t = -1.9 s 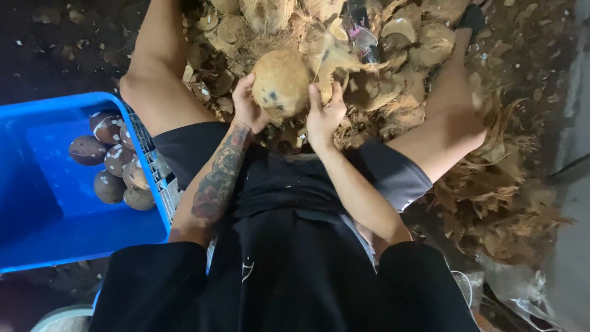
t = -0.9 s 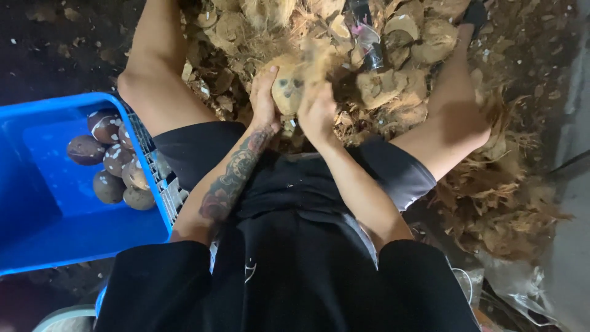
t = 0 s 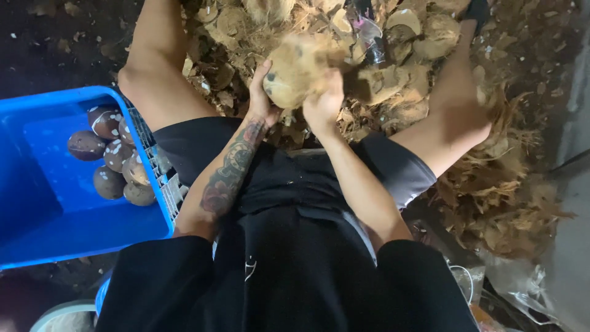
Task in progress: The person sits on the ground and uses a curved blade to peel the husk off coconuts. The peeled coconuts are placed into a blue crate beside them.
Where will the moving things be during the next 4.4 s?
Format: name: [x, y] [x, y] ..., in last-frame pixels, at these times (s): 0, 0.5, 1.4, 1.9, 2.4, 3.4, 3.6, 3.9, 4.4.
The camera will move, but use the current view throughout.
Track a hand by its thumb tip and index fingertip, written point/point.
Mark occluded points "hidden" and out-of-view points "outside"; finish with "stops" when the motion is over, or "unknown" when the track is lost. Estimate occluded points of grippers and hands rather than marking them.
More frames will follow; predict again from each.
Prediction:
round tan coconut: [289, 78] [284, 76] [283, 87] [289, 86] [283, 86] [288, 86] [289, 91] [292, 87] [300, 83]
ragged piece of coconut husk: [315, 57] [296, 69] [300, 80] [312, 61] [332, 52] [312, 65] [307, 59] [399, 68] hidden
left hand: [266, 61]/[289, 54] [267, 63]/[288, 80] [278, 71]/[298, 74] [275, 62]/[293, 60] [259, 67]/[283, 60] [272, 67]/[292, 66] [274, 70]/[294, 66] [272, 58]/[300, 64] [297, 59]/[303, 55]
right hand: [326, 75]/[324, 69] [285, 93]/[295, 77] [318, 77]/[305, 84] [310, 94]/[310, 76] [338, 82]/[328, 65] [307, 87]/[310, 79] [336, 76]/[327, 64] [386, 64]/[403, 66] unknown

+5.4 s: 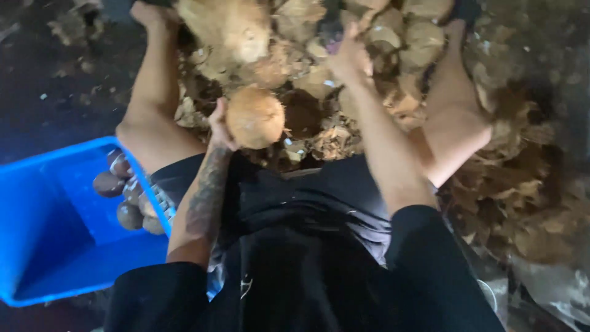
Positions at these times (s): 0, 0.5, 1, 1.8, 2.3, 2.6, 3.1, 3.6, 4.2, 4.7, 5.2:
round tan coconut: [254, 117] [246, 103] [245, 107] [247, 103] [239, 98] [238, 105] [241, 108] [237, 106] [232, 101] stops
curved knife with purple handle: [330, 30] [333, 84] [278, 135] [272, 139] [284, 148] [301, 112] [289, 132] [276, 139] [281, 138] [271, 129] [292, 134]
left hand: [227, 96]/[256, 92] [217, 89]/[240, 82] [221, 93]/[240, 83] [224, 88]/[246, 80] [210, 87]/[238, 78] [201, 91]/[250, 83] [210, 88]/[246, 85] [210, 90]/[240, 83] [203, 88]/[231, 79] [205, 86]/[233, 78] [204, 87]/[228, 75]
right hand: [324, 61]/[350, 27] [315, 121]/[310, 127] [294, 170]/[295, 178] [284, 173]/[285, 175] [289, 165]/[296, 170] [297, 157]/[298, 161] [295, 165]/[299, 167] [288, 164]/[291, 169] [289, 162]/[290, 165] [294, 159]/[295, 157] [285, 159]/[293, 183]

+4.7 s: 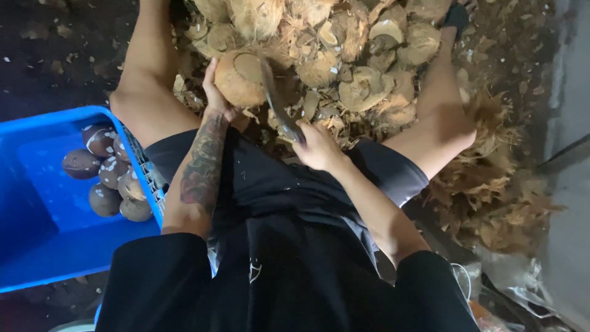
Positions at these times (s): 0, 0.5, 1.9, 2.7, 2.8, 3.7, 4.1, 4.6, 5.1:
curved knife with purple handle: [279, 111] [311, 114] [284, 113] [299, 116] [297, 104] [299, 106] [447, 224] [280, 115] [296, 109]
left hand: [214, 58]/[241, 54] [212, 59]/[236, 50] [225, 63]/[246, 53] [233, 71]/[247, 58] [228, 70]/[245, 59] [227, 63]/[249, 53] [216, 61]/[247, 57] [224, 66]/[240, 56] [221, 63]/[250, 59]
right hand: [299, 144]/[302, 142] [300, 139]/[306, 165] [296, 153]/[303, 151] [302, 147]/[299, 148] [304, 149]/[307, 151] [282, 155]/[287, 151] [318, 184]/[327, 188] [290, 149]/[292, 152] [283, 123]/[282, 118]

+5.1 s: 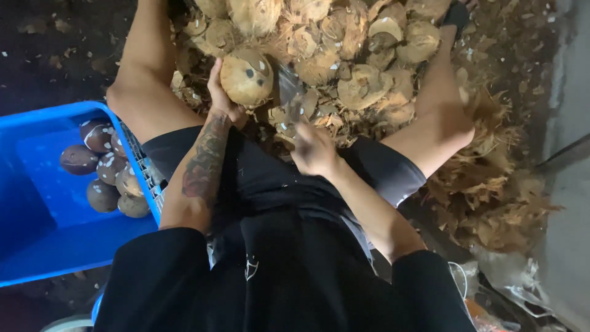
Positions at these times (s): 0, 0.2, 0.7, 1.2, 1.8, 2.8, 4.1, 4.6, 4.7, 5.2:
round tan coconut: [246, 77] [247, 85] [243, 82] [247, 84] [240, 83] [250, 79] [245, 75] [243, 80] [235, 76] [234, 74]
curved knife with purple handle: [293, 106] [294, 107] [297, 119] [296, 125] [295, 128] [408, 208] [277, 110] [297, 113] [296, 127] [272, 112]
left hand: [219, 59]/[247, 56] [216, 59]/[245, 56] [213, 59]/[238, 54] [218, 71]/[243, 61] [207, 62]/[237, 54] [230, 63]/[251, 61] [218, 58]/[246, 55] [212, 58]/[238, 54] [200, 59]/[228, 51] [208, 60]/[232, 56]
right hand: [280, 121]/[279, 116] [300, 149]/[307, 150] [298, 150]/[303, 155] [298, 152]/[300, 153] [296, 157]/[299, 162] [298, 170]/[309, 178] [290, 149]/[290, 142] [312, 164]/[311, 164] [293, 155]/[298, 165] [284, 153]/[291, 160]

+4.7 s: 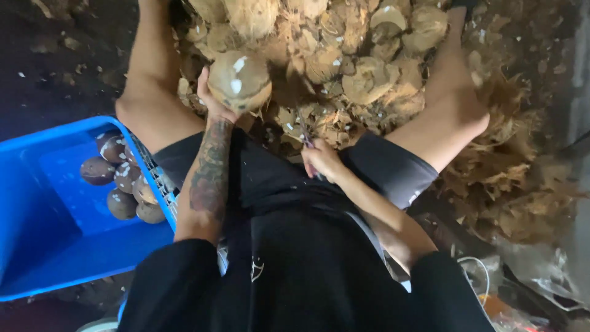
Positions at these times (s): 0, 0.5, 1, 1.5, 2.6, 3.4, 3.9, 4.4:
round tan coconut: [240, 81] [239, 79] [245, 82] [241, 80] [242, 76] [254, 88] [250, 86] [242, 85]
curved knife with purple handle: [303, 129] [278, 116] [345, 180] [397, 197] [366, 166] [353, 164] [288, 132] [309, 113]
left hand: [204, 68]/[231, 57] [211, 68]/[235, 62] [218, 70]/[243, 63] [211, 66]/[236, 59] [212, 69]/[238, 58] [237, 69]/[255, 68] [232, 76]/[245, 55] [211, 64]/[237, 58]
right hand: [301, 157]/[307, 167] [293, 156]/[300, 163] [304, 167]/[298, 161] [300, 147]/[306, 148] [284, 158]/[291, 155] [277, 128]/[282, 133] [274, 174]/[288, 182] [306, 157]/[311, 166]

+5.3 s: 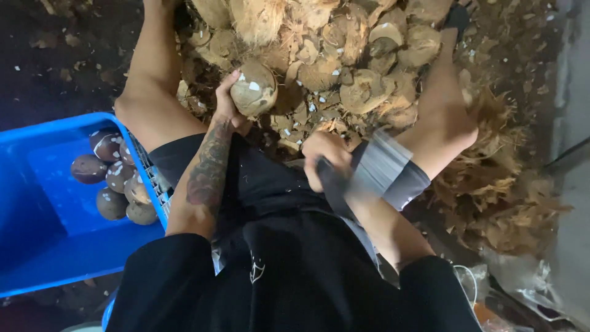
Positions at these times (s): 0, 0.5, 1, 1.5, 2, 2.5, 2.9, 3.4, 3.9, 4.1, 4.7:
round tan coconut: [254, 89] [254, 91] [256, 83] [252, 73] [253, 87] [253, 93] [258, 96] [247, 81] [255, 81] [255, 84] [257, 87]
curved knife with purple handle: [364, 180] [362, 172] [364, 123] [277, 113] [350, 140] [368, 172] [314, 97] [300, 120] [297, 121] [302, 108] [326, 123]
left hand: [234, 67]/[252, 69] [240, 66]/[257, 73] [238, 66]/[257, 69] [228, 77]/[246, 63] [231, 66]/[251, 68] [236, 67]/[253, 70] [235, 71]/[256, 68] [214, 69]/[240, 59] [233, 65]/[254, 64] [225, 66]/[250, 59] [231, 67]/[256, 66]
right hand: [303, 155]/[306, 158] [304, 157]/[311, 157] [334, 139]/[313, 139] [282, 158]/[287, 159] [301, 147]/[305, 150] [306, 153]/[309, 158] [299, 158]/[301, 168] [301, 158]/[302, 164] [297, 150]/[298, 157] [304, 151]/[306, 159] [303, 165]/[310, 164]

